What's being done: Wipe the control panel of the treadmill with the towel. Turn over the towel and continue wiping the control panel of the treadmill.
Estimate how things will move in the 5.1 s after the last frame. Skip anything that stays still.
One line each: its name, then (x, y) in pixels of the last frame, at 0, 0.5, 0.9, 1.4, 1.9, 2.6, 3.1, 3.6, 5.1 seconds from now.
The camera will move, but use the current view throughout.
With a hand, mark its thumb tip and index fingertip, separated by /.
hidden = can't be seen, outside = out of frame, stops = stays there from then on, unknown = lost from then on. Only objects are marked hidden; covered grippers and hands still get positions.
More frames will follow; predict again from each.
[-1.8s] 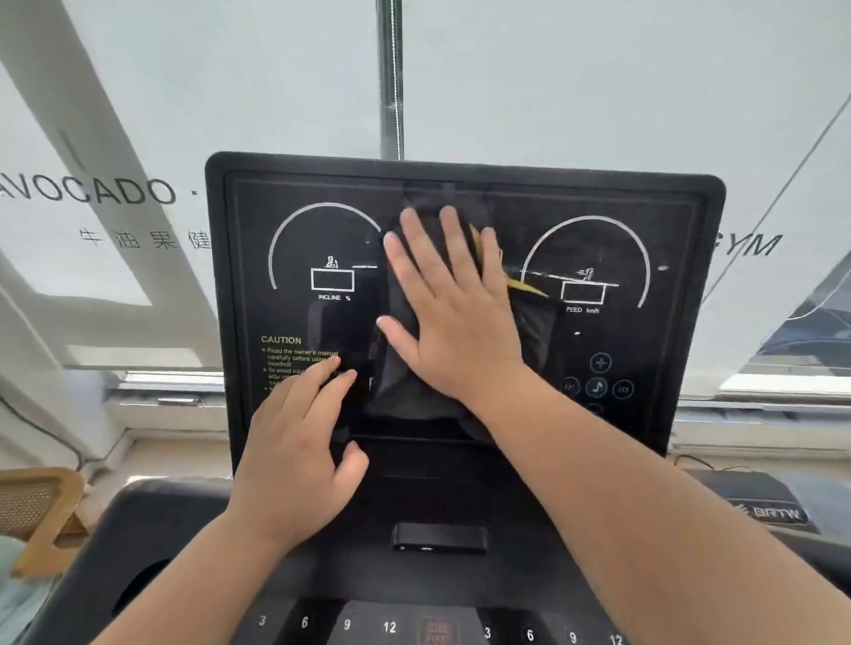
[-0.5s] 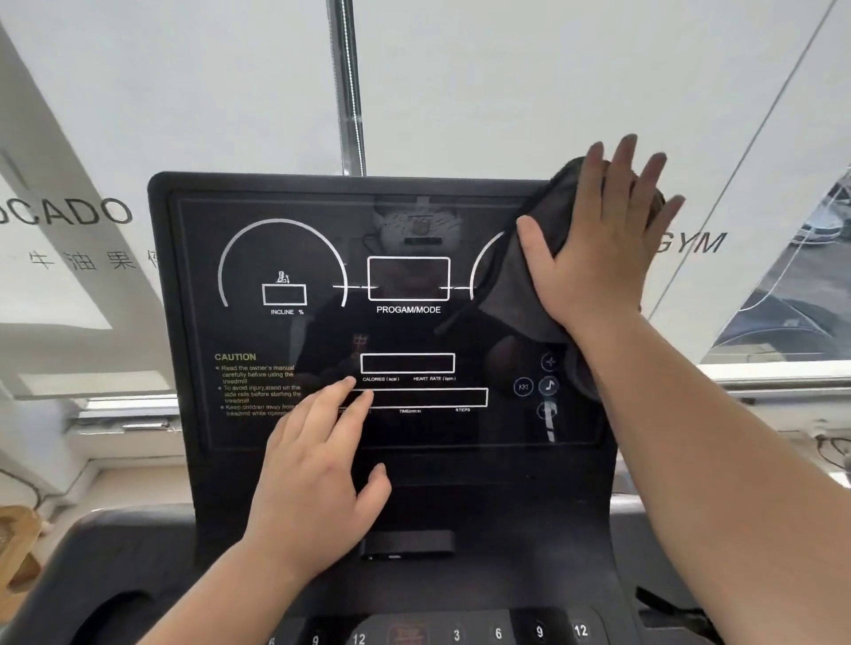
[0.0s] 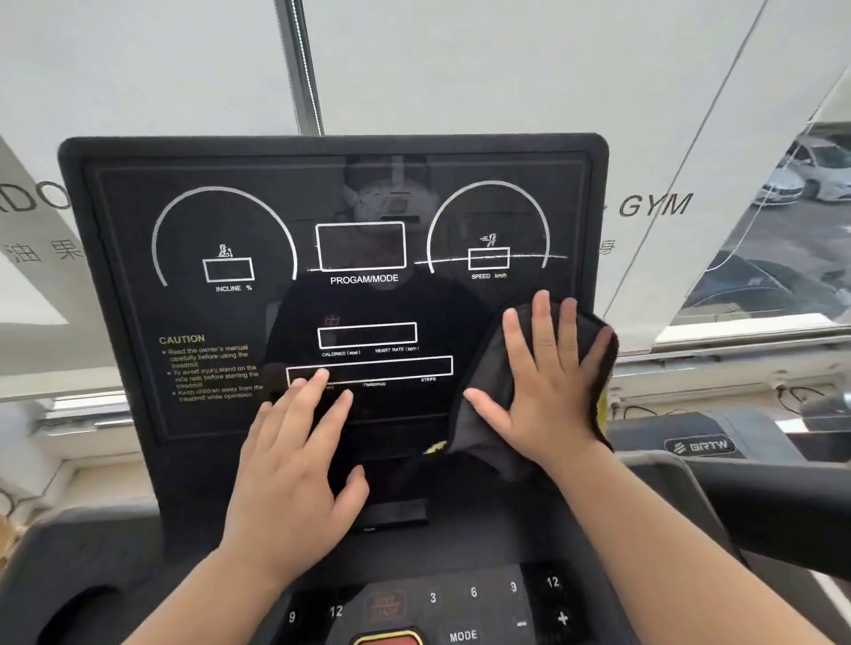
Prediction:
yellow and dark gray towel: (535, 388) (525, 355) (535, 328) (527, 377) (538, 572) (475, 638) outside outside outside
left hand: (356, 469)/(341, 403) (383, 468)/(367, 392) (388, 455)/(374, 392) (377, 477)/(367, 416) (359, 576)/(355, 514) outside/(267, 599) outside/(274, 612) outside outside
right hand: (470, 387)/(510, 307) (467, 329)/(532, 259) (482, 301)/(539, 220) (480, 363)/(524, 290) (470, 572)/(499, 486) outside/(410, 546) (389, 615)/(456, 541) (460, 639)/(461, 584) outside

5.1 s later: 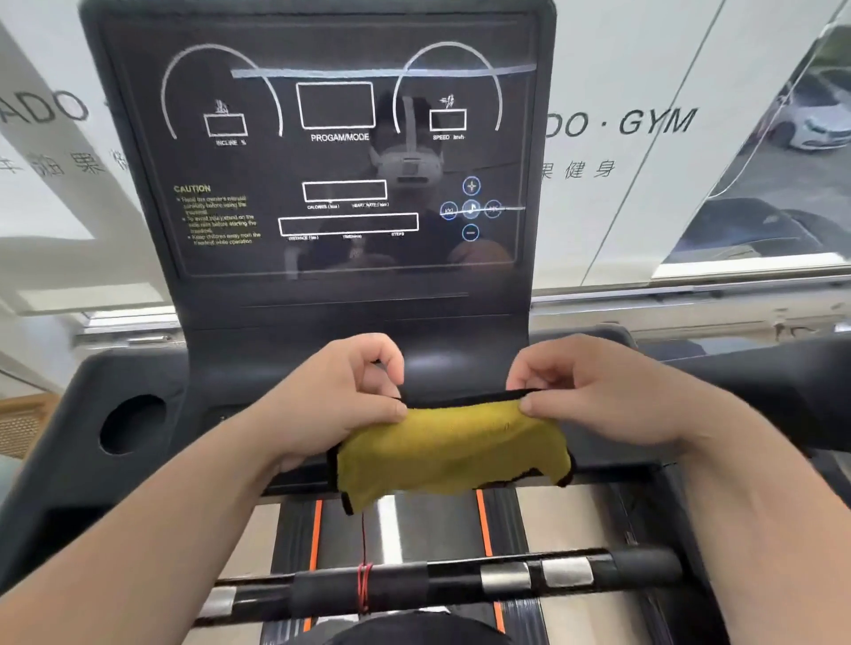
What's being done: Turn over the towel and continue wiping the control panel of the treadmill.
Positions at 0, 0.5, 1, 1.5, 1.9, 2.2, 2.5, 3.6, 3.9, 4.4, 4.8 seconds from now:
yellow and dark gray towel: (449, 447) (460, 405) (472, 399) (517, 397) (488, 420) (481, 402) (466, 417) (391, 434) (486, 424) (513, 443) (395, 442)
left hand: (399, 413)/(393, 389) (399, 372)/(393, 353) (298, 424)/(287, 413) (307, 423)/(291, 408) (307, 422)/(289, 404) (306, 423)/(288, 405) (305, 423)/(288, 405) (246, 420)/(237, 402) (243, 429)/(238, 410) (245, 430)/(242, 413) (240, 426)/(238, 408)
right hand: (521, 406)/(526, 413) (425, 403)/(459, 346) (386, 383)/(448, 343) (444, 371)/(513, 329) (419, 437)/(445, 399) (400, 406)/(433, 345) (409, 430)/(453, 367) (343, 439)/(379, 388) (443, 395)/(487, 362) (470, 421)/(507, 396) (329, 449)/(348, 408)

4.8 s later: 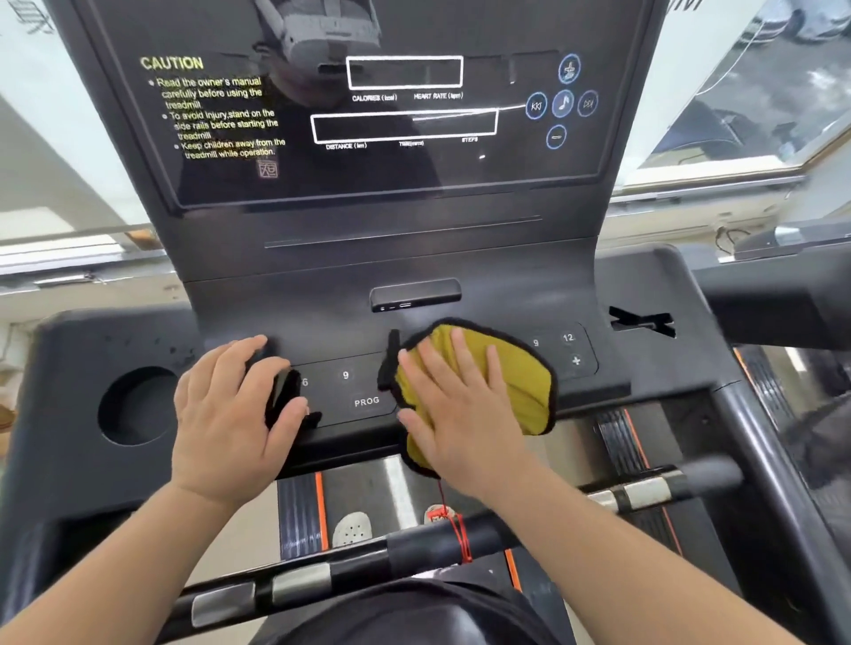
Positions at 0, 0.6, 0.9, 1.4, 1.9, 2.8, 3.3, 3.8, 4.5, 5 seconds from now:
yellow and dark gray towel: (473, 392) (430, 389) (290, 425) (260, 409) (231, 305) (240, 102) outside (262, 138) outside outside
left hand: (295, 396)/(278, 372) (202, 424)/(215, 407) (160, 403)/(173, 383) (145, 347)/(163, 328) (104, 234)/(125, 199) (7, 106)/(97, 100) outside/(59, 43) outside/(65, 44) outside/(45, 50) outside/(60, 48)
right hand: (402, 408)/(406, 359) (355, 409)/(365, 352) (219, 481)/(201, 418) (188, 445)/(184, 362) (199, 305)/(185, 200) (158, 157)/outside outside (198, 186)/(162, 37) outside outside

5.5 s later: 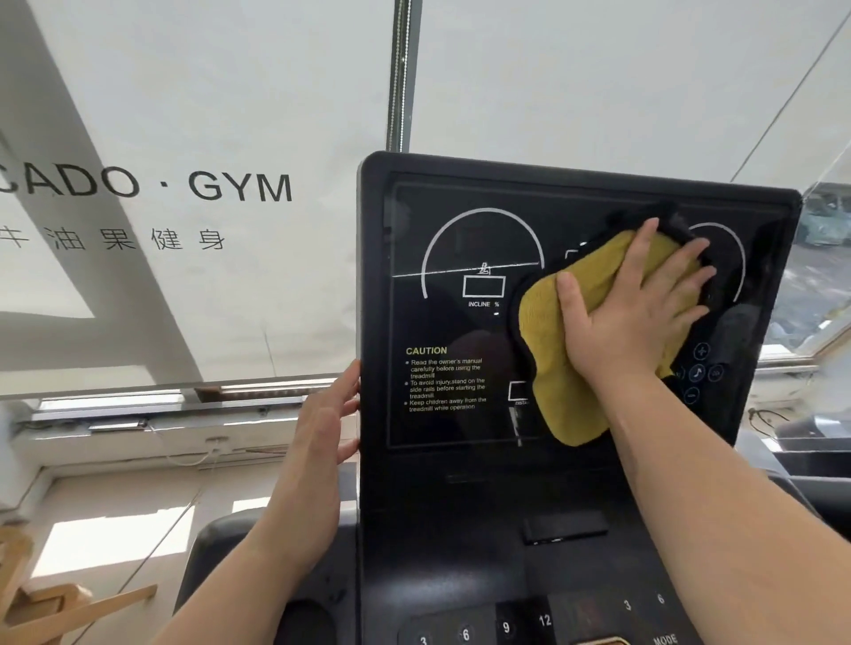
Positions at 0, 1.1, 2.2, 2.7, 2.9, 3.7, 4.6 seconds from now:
yellow and dark gray towel: (605, 326) (479, 322) (566, 374) (519, 312) (546, 361) (581, 308) (653, 300)
left hand: (327, 407)/(366, 356) (324, 409)/(370, 364) (378, 424)/(366, 372) (400, 428)/(359, 373) (476, 418)/(405, 356) (553, 485)/(490, 416) (559, 469)/(495, 417)
right hand: (566, 265)/(653, 225) (400, 312)/(457, 220) (496, 380)/(514, 306) (438, 306)/(490, 214) (477, 369)/(486, 285) (513, 315)/(535, 222) (580, 305)/(602, 219)

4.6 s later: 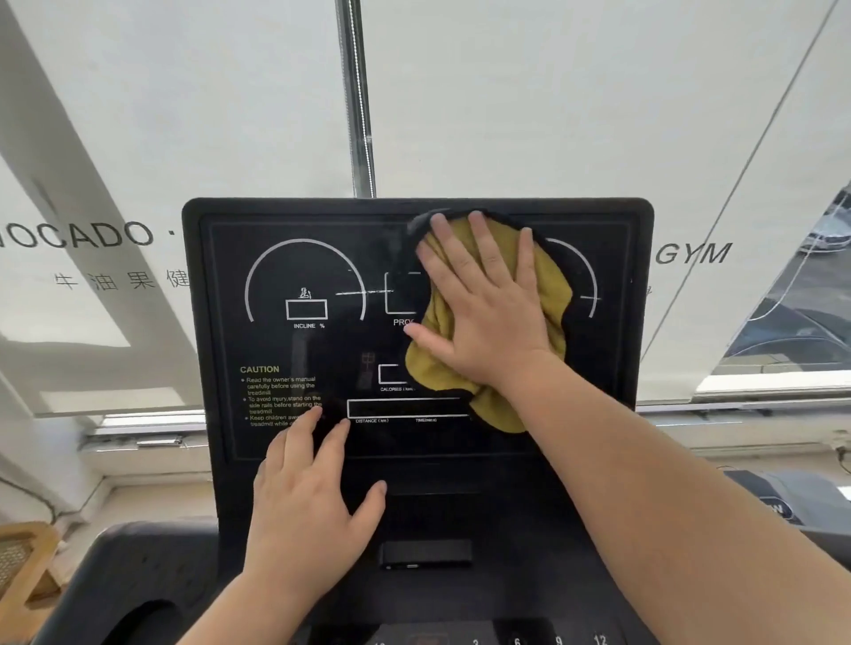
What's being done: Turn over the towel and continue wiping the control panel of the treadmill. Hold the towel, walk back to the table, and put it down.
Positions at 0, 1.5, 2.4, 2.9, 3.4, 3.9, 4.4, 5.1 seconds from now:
yellow and dark gray towel: (489, 317) (579, 495) outside outside outside outside outside hidden
left hand: (377, 486)/(339, 433) (416, 576)/(396, 519) (432, 626)/(413, 555) outside/(437, 607) outside outside (491, 633)/(485, 621) unknown
right hand: (412, 323)/(428, 241) (504, 495)/(536, 440) outside/(478, 590) outside/(512, 557) outside outside outside unknown

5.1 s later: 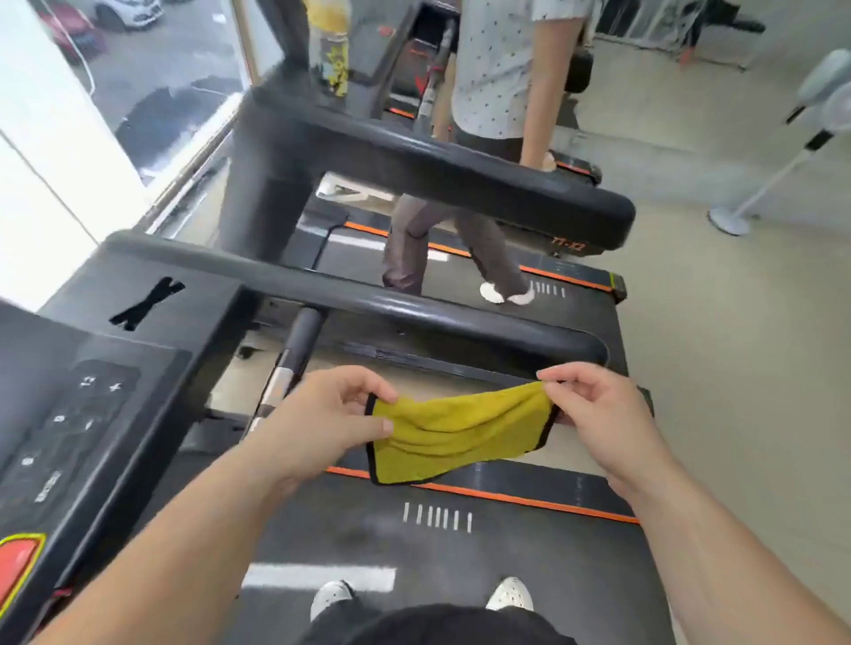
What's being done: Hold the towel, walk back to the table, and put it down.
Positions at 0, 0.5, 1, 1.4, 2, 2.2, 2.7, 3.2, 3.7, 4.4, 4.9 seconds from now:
yellow and dark gray towel: (456, 431) (802, 478) outside outside outside outside outside outside outside hidden hidden
left hand: (391, 437)/(393, 410) (706, 420)/(724, 418) outside outside outside outside outside outside unknown
right hand: (546, 387)/(536, 375) outside outside outside outside outside outside outside unknown

